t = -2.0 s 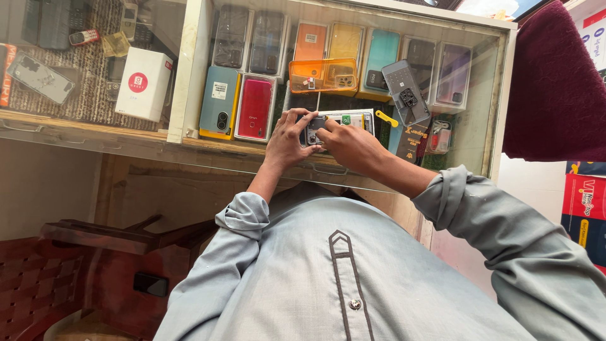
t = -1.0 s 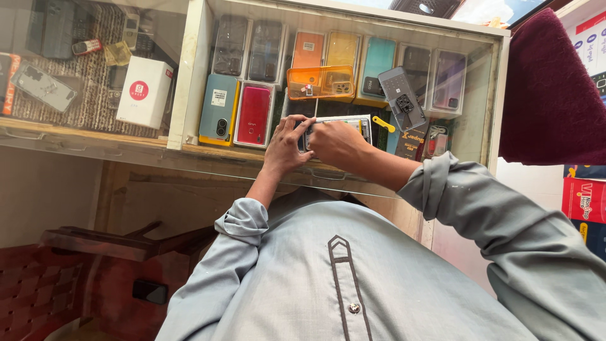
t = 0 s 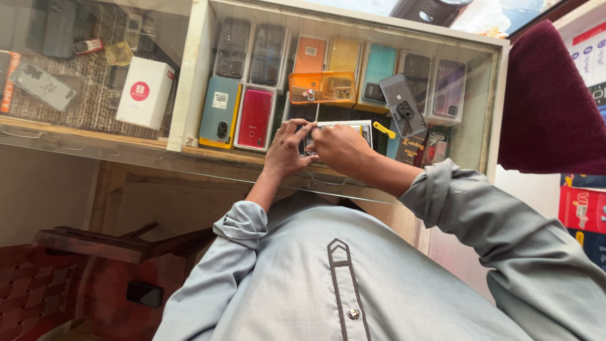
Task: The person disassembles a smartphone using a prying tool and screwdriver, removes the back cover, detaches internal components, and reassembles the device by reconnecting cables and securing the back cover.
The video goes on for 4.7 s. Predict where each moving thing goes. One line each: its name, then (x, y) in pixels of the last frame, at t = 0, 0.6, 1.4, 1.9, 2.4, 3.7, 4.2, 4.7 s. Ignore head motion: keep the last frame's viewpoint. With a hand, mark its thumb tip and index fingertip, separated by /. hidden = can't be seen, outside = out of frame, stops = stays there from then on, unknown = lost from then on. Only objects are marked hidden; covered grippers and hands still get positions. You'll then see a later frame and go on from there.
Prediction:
left hand: (318, 160)/(313, 125) (322, 161)/(315, 124) (323, 162)/(315, 123) (323, 162)/(316, 122) (323, 163)/(316, 122) (380, 318)/(394, 306) outside outside
right hand: (315, 158)/(316, 135) (320, 155)/(311, 135) (326, 147)/(320, 139) (335, 143)/(337, 134) (335, 141)/(342, 134) (333, 140)/(336, 138) (327, 138)/(335, 138) (323, 137)/(329, 130)

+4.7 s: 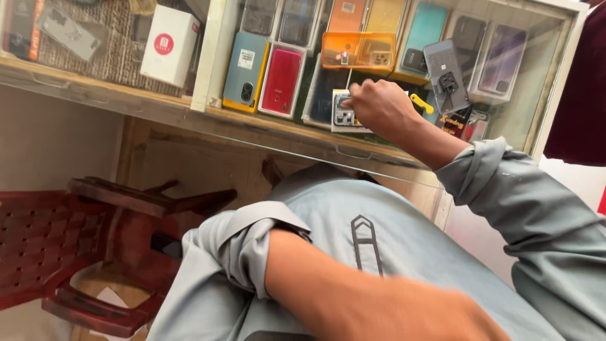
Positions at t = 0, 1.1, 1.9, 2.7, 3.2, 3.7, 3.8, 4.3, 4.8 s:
left hand: outside (345, 136)/(337, 92) (344, 137)/(337, 92) (345, 137)/(337, 92) (341, 135)/(333, 101) (340, 135)/(333, 96) (340, 135)/(331, 99) stops
right hand: (349, 111)/(356, 104) (361, 109)/(352, 98) (363, 115)/(359, 106) (346, 115)/(351, 107) (338, 120)/(338, 109) (332, 125)/(341, 107) (339, 126)/(338, 109) (332, 112)/(333, 106) (338, 111)/(325, 104)

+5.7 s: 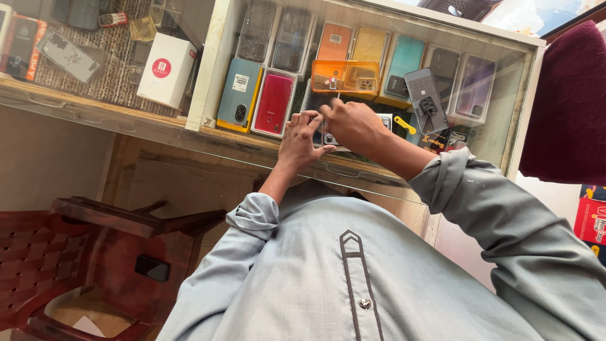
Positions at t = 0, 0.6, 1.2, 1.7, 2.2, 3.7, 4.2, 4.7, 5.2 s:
left hand: (335, 152)/(324, 117) (335, 152)/(324, 116) (336, 154)/(327, 113) (335, 155)/(328, 113) (318, 151)/(326, 114) (323, 148)/(326, 112) (325, 151)/(321, 118) (327, 151)/(321, 118) (332, 154)/(322, 117)
right hand: (329, 126)/(325, 115) (330, 131)/(329, 122) (335, 139)/(337, 131) (334, 141)/(341, 135) (325, 145)/(322, 123) (322, 142)/(315, 128) (321, 145)/(321, 120) (323, 146)/(323, 129) (325, 138)/(328, 123)

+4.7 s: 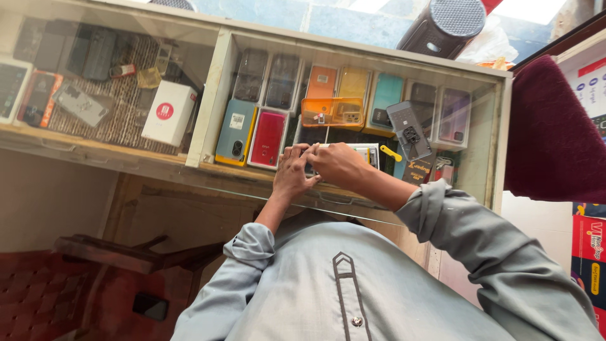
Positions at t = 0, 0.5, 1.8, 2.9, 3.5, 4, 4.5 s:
small green-handled screwdriver: hidden hidden (331, 147) (321, 124) stops
right hand: (317, 176)/(316, 161) (318, 170)/(320, 155) (328, 149)/(335, 143) (321, 146)/(322, 147) (316, 150)/(319, 149) (316, 148)/(318, 146) (311, 147)/(314, 134)

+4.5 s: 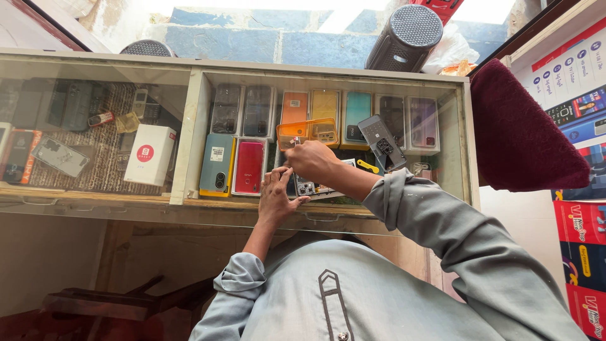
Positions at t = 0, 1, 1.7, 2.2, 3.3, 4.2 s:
small green-handled screwdriver: (296, 144) (296, 145) (295, 147) (300, 149) hidden (305, 162)
right hand: (290, 167)/(291, 155) (291, 168)/(292, 153) (302, 166)/(294, 155) (305, 162)/(305, 159) (315, 169)/(316, 167) (306, 162)/(310, 157)

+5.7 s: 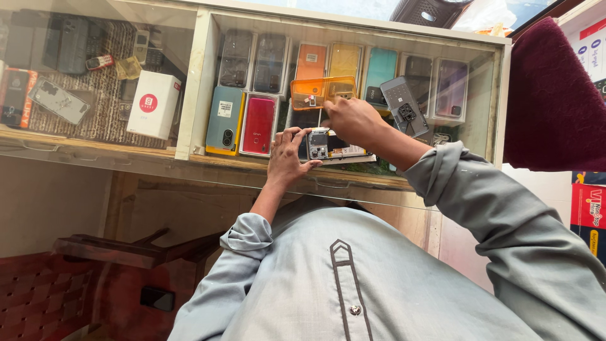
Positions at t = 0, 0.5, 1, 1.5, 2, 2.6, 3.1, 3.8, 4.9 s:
smartphone with its back cover off: (341, 143) (340, 143) (341, 141) (339, 141) (333, 130) (333, 132) (330, 113) (327, 88) (324, 88)
small green-handled screwdriver: hidden hidden (334, 122) (385, 120) (385, 116) (385, 116) hidden hidden hidden
left hand: (322, 168)/(309, 130) (321, 168)/(309, 130) (322, 167)/(309, 128) (319, 164)/(308, 127) (312, 151)/(303, 112) (312, 154)/(302, 115) (310, 128)/(301, 95) (297, 87)/(296, 96) (327, 112)/(305, 67)
right hand: (331, 126)/(328, 112) (330, 127)/(330, 115) (336, 120)/(333, 119) (389, 125)/(390, 114) (350, 154)/(357, 116) (352, 150)/(350, 115) (346, 131)/(347, 110) (349, 82)/(348, 90) (351, 71)/(343, 85)

